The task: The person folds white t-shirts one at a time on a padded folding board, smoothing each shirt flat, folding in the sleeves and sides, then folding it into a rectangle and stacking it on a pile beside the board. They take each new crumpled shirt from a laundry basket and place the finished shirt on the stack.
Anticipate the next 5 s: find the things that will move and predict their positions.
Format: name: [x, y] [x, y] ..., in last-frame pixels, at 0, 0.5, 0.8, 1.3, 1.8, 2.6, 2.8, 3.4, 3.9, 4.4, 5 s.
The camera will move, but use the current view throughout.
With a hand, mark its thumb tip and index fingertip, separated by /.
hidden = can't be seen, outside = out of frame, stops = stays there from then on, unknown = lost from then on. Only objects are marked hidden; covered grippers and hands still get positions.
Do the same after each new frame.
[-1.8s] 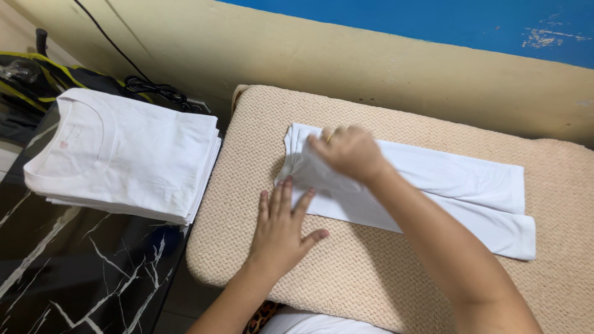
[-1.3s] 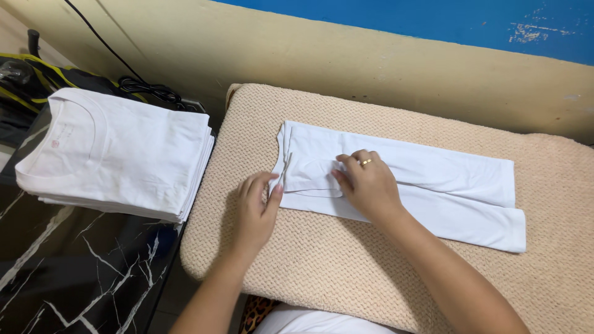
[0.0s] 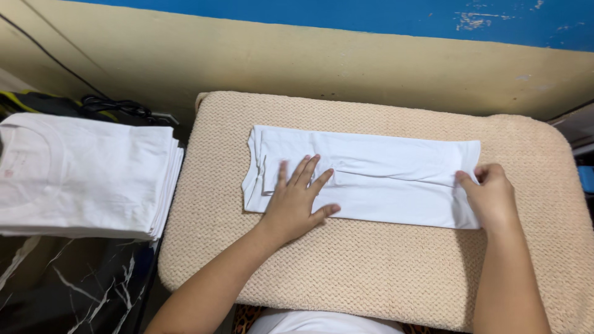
white t-shirt: [364, 178] [316, 173] [305, 170] [303, 167] [306, 173] [261, 171] [259, 207] [52, 167] [79, 183] [79, 184] [95, 165]
left hand: [339, 208]/[330, 170] [296, 163]/[299, 136] [263, 163]/[263, 130] [308, 155]/[309, 136] [279, 160]/[269, 136] [227, 169]/[267, 168] [221, 173]/[261, 169] outside/[15, 159] [38, 216]/[56, 185] [72, 219]/[39, 203] [139, 200]/[122, 193]
right hand: [455, 173]/[475, 173] [336, 152]/[332, 146] [352, 157]/[350, 153] [294, 196]/[294, 152] [324, 217]/[335, 148] [290, 212]/[294, 199] [271, 269]/[264, 262] [297, 201]/[296, 177] [295, 208]/[295, 181] [293, 208]/[294, 183] [341, 232]/[334, 207]

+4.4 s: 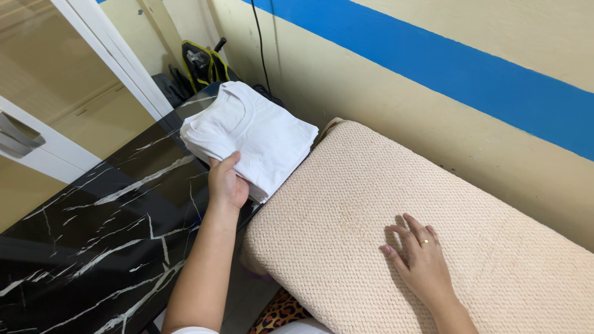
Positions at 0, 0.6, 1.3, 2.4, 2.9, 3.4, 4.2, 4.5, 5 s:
white t-shirt: [252, 135] [272, 130] stops
white t-shirt: hidden hidden outside hidden outside [529, 293] [535, 281] [527, 257] [511, 262]
left hand: [238, 154]/[225, 133] [297, 167]/[296, 157] outside [534, 326]/[551, 324] [466, 119]/[479, 133] [472, 144]/[473, 141] [485, 205]/[509, 205] [486, 157]/[493, 162] [506, 166]/[515, 174]
right hand: [384, 248]/[394, 227] [417, 298]/[420, 271] outside unknown

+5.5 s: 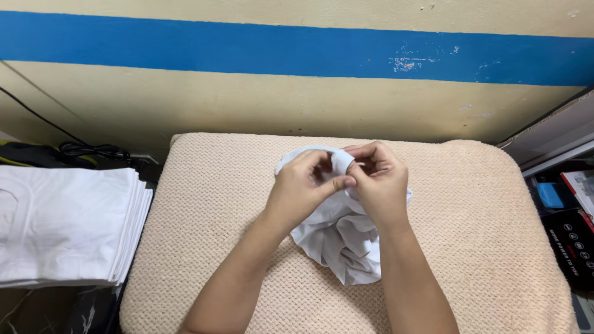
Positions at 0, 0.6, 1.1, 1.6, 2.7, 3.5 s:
white t-shirt: [342, 218] [348, 215] [346, 214] [346, 216] [378, 185] [339, 191]
left hand: [344, 176]/[331, 166] [325, 183]/[325, 160] [318, 176]/[322, 153] [322, 190]/[337, 154] [275, 150]/[276, 124] [327, 174]/[325, 154]
right hand: [350, 158]/[355, 154] [368, 160]/[370, 141] [367, 161]/[364, 134] [344, 161]/[338, 148] [562, 158]/[584, 152] [373, 164]/[368, 146]

